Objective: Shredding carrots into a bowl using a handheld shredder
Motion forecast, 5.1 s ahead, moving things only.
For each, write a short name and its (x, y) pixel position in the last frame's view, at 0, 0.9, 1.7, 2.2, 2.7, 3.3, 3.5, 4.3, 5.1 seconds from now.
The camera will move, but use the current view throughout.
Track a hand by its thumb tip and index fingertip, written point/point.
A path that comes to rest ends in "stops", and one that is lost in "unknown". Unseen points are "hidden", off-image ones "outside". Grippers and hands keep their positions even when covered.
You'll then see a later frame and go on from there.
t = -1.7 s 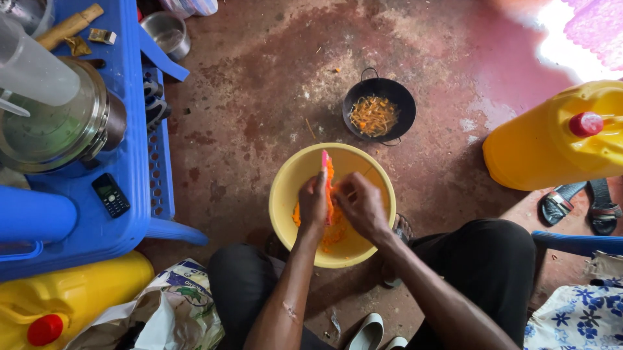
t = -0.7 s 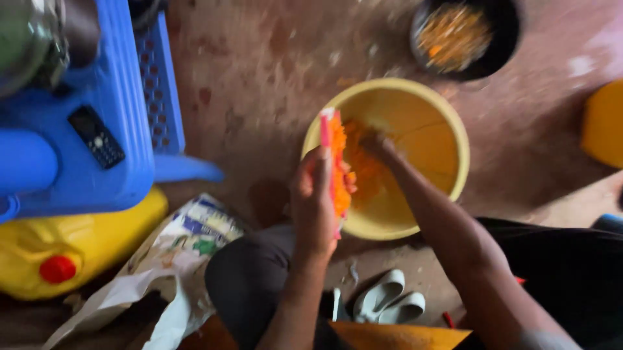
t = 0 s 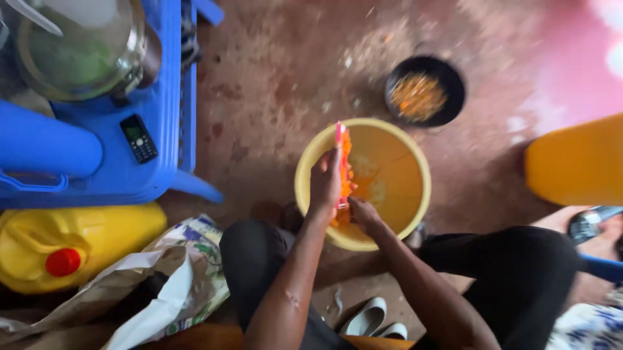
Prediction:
pink handheld shredder: (343, 167) (363, 179) (368, 178) (369, 183) (369, 183) (369, 184) (366, 180) (372, 180) (373, 182)
peeled carrot: hidden (374, 177) (378, 184) (380, 188) (380, 188) (377, 195) (371, 202) (380, 191) (381, 188)
left hand: (336, 144)/(346, 152) (361, 164)/(365, 158) (369, 169)/(375, 163) (372, 170)/(376, 167) (370, 173)/(374, 170) (372, 175)/(375, 171) (370, 171)/(373, 171) (374, 170)/(378, 170) (375, 176)/(378, 174)
right hand: (347, 193)/(346, 195) (365, 185)/(373, 175) (379, 192)/(382, 181) (377, 195)/(381, 188) (374, 200)/(383, 190) (370, 201)/(377, 196) (373, 203)/(379, 194) (372, 203)/(379, 196) (375, 202)/(386, 187)

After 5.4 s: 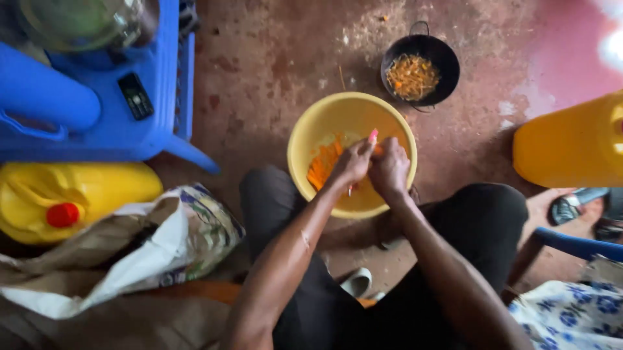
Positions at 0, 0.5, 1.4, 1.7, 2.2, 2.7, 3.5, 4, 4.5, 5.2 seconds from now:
pink handheld shredder: (371, 148) (366, 146) (366, 140) (351, 151) (351, 151) (355, 136) (356, 135) (353, 136) (356, 137) (355, 129)
peeled carrot: (379, 150) (375, 149) (377, 145) (378, 143) (372, 141) (364, 140) (364, 140) (361, 140) (361, 149) hidden
left hand: (371, 139)/(372, 138) (368, 135)/(370, 132) (371, 133)/(375, 133) (355, 136)/(361, 141) (356, 123)/(359, 120) (354, 124)/(356, 120) (356, 126)/(357, 122) (359, 130)/(361, 126) (358, 132)/(361, 128) (356, 125)/(359, 122)
right hand: (370, 159)/(382, 147) (369, 153)/(376, 148) (354, 182)/(371, 151) (371, 143)/(376, 138) (365, 145)/(369, 129) (357, 154)/(366, 140) (359, 151)/(365, 145) (359, 153)/(364, 150) (357, 159)/(362, 157) (354, 153)/(357, 151)

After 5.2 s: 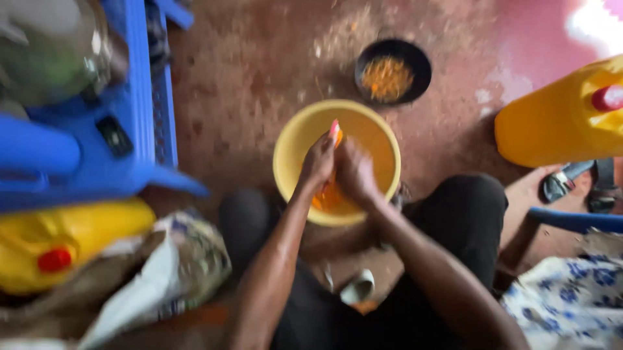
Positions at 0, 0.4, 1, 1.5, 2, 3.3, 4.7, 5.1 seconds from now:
pink handheld shredder: (335, 138) (341, 149) (341, 141) (343, 145) (341, 144) (346, 152) (336, 151) (335, 143)
left hand: (334, 134)/(338, 131) (342, 142)/(345, 137) (340, 137)/(343, 131) (346, 140)/(348, 136) (347, 140)/(352, 136) (348, 143)/(355, 142) (342, 126)/(345, 135) (337, 127)/(341, 127)
right hand: (337, 162)/(340, 159) (348, 160)/(353, 154) (340, 175)/(345, 159) (343, 169)/(349, 163) (348, 165)/(353, 158) (359, 161)/(360, 151) (347, 141)/(345, 135) (343, 158)/(348, 139)

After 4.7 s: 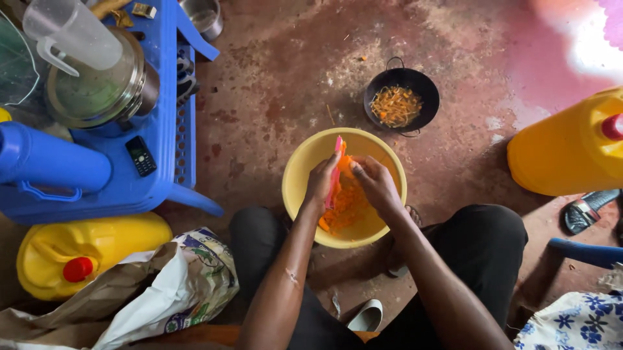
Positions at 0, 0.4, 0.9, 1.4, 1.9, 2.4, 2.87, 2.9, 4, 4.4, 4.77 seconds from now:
pink handheld shredder: (336, 173) (337, 166) (333, 161) (336, 162) (337, 166) (339, 163) (345, 162) (343, 160) (345, 156) (350, 155) (350, 163)
left hand: (341, 149)/(346, 157) (338, 150)/(343, 150) (329, 149)/(334, 142) (335, 156)/(341, 148) (335, 152)/(340, 143) (339, 151)/(346, 146) (343, 153)/(349, 148) (343, 153)/(348, 148) (346, 153)/(350, 149) stops
right hand: (346, 163)/(345, 158) (345, 180)/(350, 162) (340, 175)/(347, 165) (344, 185)/(346, 177) (346, 186)/(344, 176) (350, 181)/(348, 177) (352, 176)/(351, 172) (350, 178)/(350, 175) (349, 180)/(349, 177) (357, 172)/(358, 163) (356, 174)/(356, 171)

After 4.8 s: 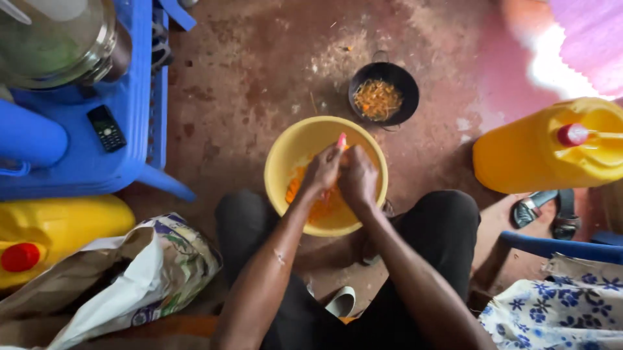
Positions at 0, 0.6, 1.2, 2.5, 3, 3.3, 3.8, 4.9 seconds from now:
pink handheld shredder: (341, 153) (339, 146) (324, 159) (337, 158) (340, 157) (342, 160) (341, 152) (342, 152)
left hand: (342, 145)/(345, 142) (347, 144)/(348, 140) (318, 137)/(326, 134) (337, 147)/(339, 139) (338, 143)/(338, 135) (341, 142)/(342, 137) (343, 148)/(343, 141) (345, 149)/(346, 146)
right hand: (346, 164)/(347, 161) (345, 169)/(346, 165) (350, 154)/(357, 141) (347, 166)/(347, 155) (347, 164)/(346, 155) (350, 164)/(349, 151) (347, 165)/(347, 163) (349, 156)/(346, 162)

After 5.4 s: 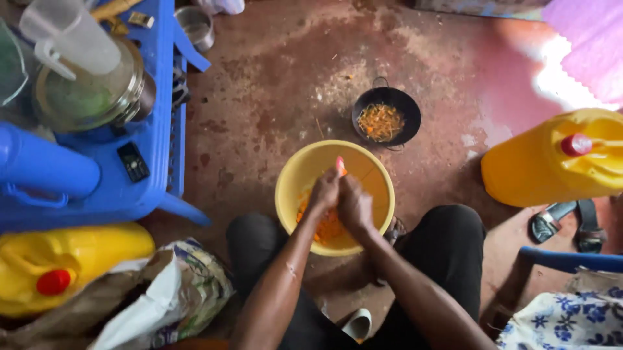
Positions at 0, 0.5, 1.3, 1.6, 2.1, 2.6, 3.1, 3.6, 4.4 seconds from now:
pink handheld shredder: (340, 169) (340, 170) (335, 173) (337, 175) (338, 167) (337, 166) (328, 165) (337, 171) (333, 180)
peeled carrot: hidden hidden (346, 166) (348, 166) (346, 170) (346, 170) (331, 178) (335, 180) (342, 183)
left hand: (339, 163)/(344, 163) (345, 162)/(348, 161) (332, 152)/(337, 146) (334, 154)/(339, 147) (343, 157)/(342, 147) (342, 156)/(339, 146) (329, 152)/(329, 144) (339, 168)/(343, 159) (334, 167)/(337, 161)
right hand: (340, 191)/(343, 189) (345, 190)/(343, 190) (349, 171)/(351, 164) (345, 175)/(350, 165) (343, 180)/(351, 172) (342, 180)/(350, 171) (332, 187)/(336, 182) (364, 187)/(362, 181) (341, 192)/(344, 184)

